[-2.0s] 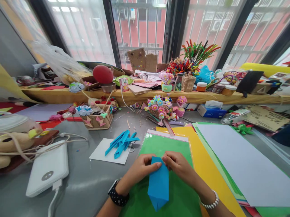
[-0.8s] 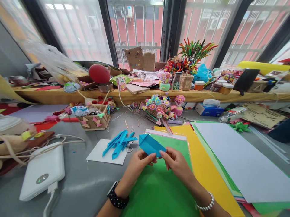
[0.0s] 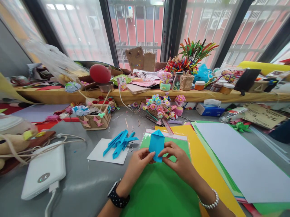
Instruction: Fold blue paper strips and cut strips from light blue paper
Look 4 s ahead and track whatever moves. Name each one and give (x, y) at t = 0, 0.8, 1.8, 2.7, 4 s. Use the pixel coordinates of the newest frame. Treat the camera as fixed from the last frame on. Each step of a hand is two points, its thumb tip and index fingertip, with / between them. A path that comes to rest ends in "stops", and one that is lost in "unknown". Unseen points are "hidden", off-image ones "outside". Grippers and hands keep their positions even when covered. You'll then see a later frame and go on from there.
left hand: (157, 153)/(156, 156) (158, 155)/(154, 152) (159, 157)/(154, 148) (158, 156)/(156, 155) (158, 155)/(158, 154)
right hand: (163, 158)/(157, 158) (159, 154)/(158, 157) (160, 151)/(163, 144) (158, 155)/(163, 162) (157, 157)/(160, 162)

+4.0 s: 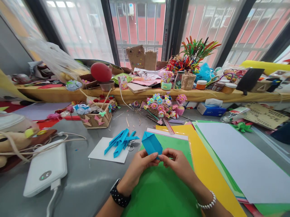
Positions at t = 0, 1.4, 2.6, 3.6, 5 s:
blue folded paper: (152, 145) (154, 147) (153, 150) (152, 149) (155, 157)
left hand: (160, 154)/(159, 153) (162, 155)/(159, 158) (161, 159)/(157, 165) (161, 156)/(159, 159) (151, 149)/(150, 148)

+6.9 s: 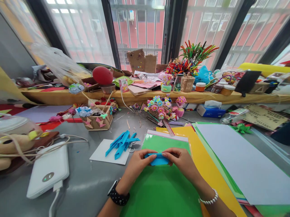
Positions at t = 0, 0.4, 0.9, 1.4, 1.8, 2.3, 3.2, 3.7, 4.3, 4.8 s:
right hand: (163, 154)/(162, 156) (164, 151)/(162, 155) (166, 150)/(163, 150) (164, 151)/(163, 151) (164, 151)/(164, 156) (163, 152)/(164, 156) (162, 154)/(161, 157) (161, 155)/(161, 159) (162, 154)/(164, 159) (164, 150)/(164, 155)

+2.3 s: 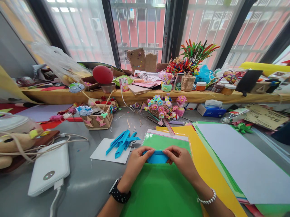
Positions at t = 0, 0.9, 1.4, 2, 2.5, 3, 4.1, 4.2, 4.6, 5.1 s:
left hand: (155, 150)/(155, 153) (156, 151)/(157, 154) (158, 156)/(159, 157) (158, 155)/(158, 159) (155, 151)/(154, 155) (155, 150)/(154, 153) (157, 152)/(157, 154) (158, 153)/(158, 155) (157, 155)/(158, 157) (154, 151)/(156, 154)

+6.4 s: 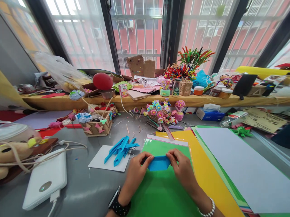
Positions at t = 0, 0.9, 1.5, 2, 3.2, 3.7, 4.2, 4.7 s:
blue folded paper: (159, 163) (159, 176) (158, 160) (156, 157) (158, 161) (157, 159) (158, 161) (158, 162)
left hand: (153, 156)/(154, 161) (161, 168)/(158, 175) (157, 160)/(155, 163) (152, 154)/(149, 158) (156, 157)/(156, 159) (155, 158)/(157, 157) (158, 160)/(158, 159) (157, 160)/(157, 159)
right hand: (168, 153)/(168, 159) (165, 157)/(165, 161) (160, 164)/(160, 167) (162, 162)/(163, 162) (166, 159)/(161, 157) (164, 160)/(161, 156) (163, 158)/(162, 160) (162, 158)/(161, 161)

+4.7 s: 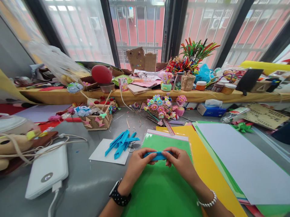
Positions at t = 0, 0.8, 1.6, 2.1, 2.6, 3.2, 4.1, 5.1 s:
blue folded paper: (158, 156) (158, 156) (157, 158) (158, 159) (159, 161) (159, 158) (157, 151) (152, 152)
left hand: (157, 154)/(157, 153) (157, 153)/(157, 154) (158, 156)/(159, 158) (158, 157)/(159, 159) (158, 158)/(162, 159) (156, 154)/(158, 156) (154, 149)/(152, 145) (154, 153)/(153, 149)
right hand: (162, 152)/(161, 155) (162, 152)/(161, 155) (162, 154)/(161, 156) (161, 155)/(162, 158) (161, 155)/(161, 159) (163, 152)/(166, 157) (165, 149)/(165, 152) (164, 157)/(153, 151)

